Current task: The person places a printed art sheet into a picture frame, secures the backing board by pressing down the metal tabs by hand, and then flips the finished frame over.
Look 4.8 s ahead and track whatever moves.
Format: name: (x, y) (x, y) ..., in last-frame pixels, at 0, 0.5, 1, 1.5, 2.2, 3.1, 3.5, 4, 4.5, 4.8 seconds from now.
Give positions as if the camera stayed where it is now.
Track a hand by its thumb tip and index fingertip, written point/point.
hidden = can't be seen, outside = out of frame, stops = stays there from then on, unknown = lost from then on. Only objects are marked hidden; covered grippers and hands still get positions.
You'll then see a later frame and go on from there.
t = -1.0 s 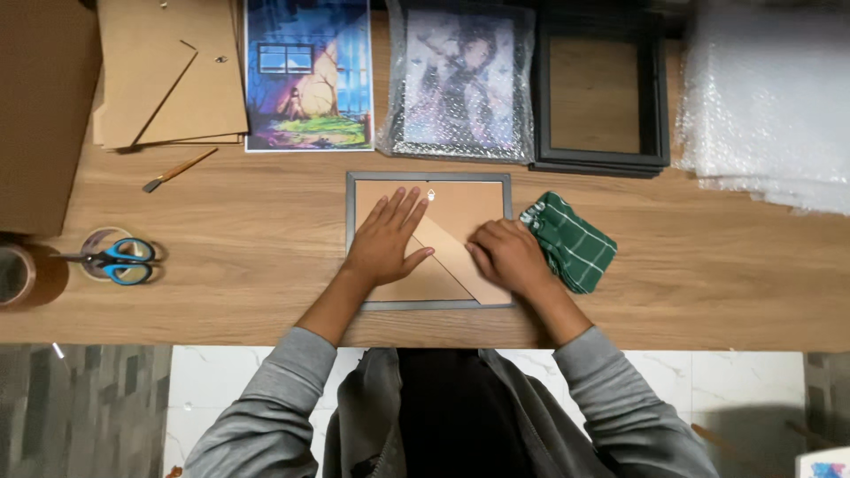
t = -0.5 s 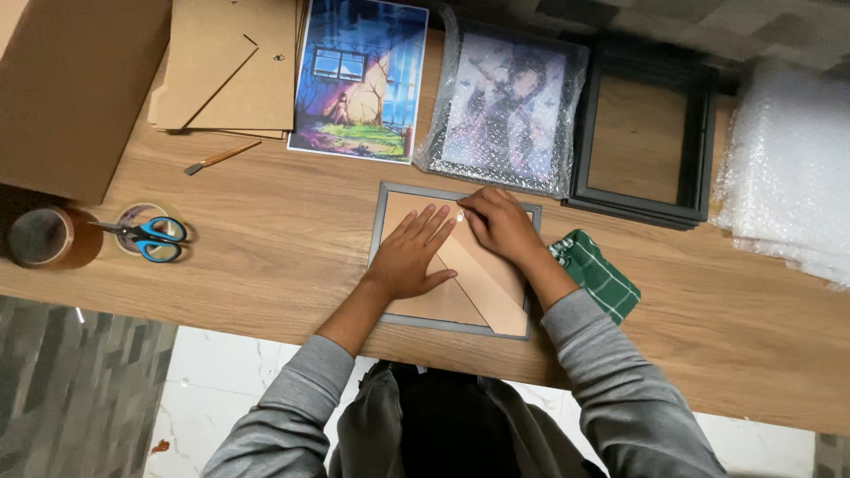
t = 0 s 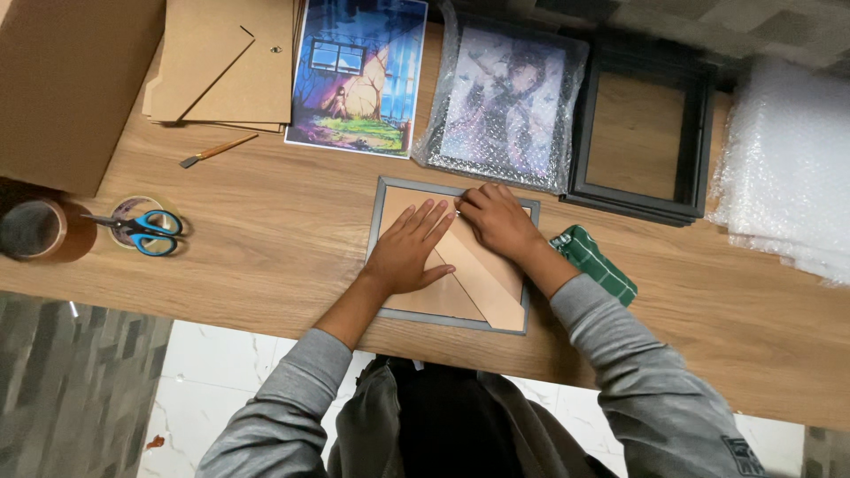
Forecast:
dark picture frame with brown backing and pink sky print: (450, 255) (450, 255) (450, 255) (450, 255) (450, 255) (445, 244) (457, 242) (475, 242) (450, 268) (437, 258)
left hand: (456, 270)/(454, 215) (440, 290)/(439, 278) (436, 325)/(440, 318) (438, 327)/(439, 321) (416, 321)/(417, 313) (368, 246)/(355, 219) (379, 246)/(366, 214) (360, 235)/(357, 206) (370, 264)/(354, 218) (361, 245)/(368, 230)
right hand: (465, 216)/(462, 213) (461, 283)/(461, 262) (456, 322)/(453, 316) (455, 314)/(467, 303) (456, 309)/(470, 295) (518, 258)/(537, 246) (534, 258)/(541, 242) (552, 272)/(570, 257) (533, 279)/(555, 247) (520, 268)/(553, 231)

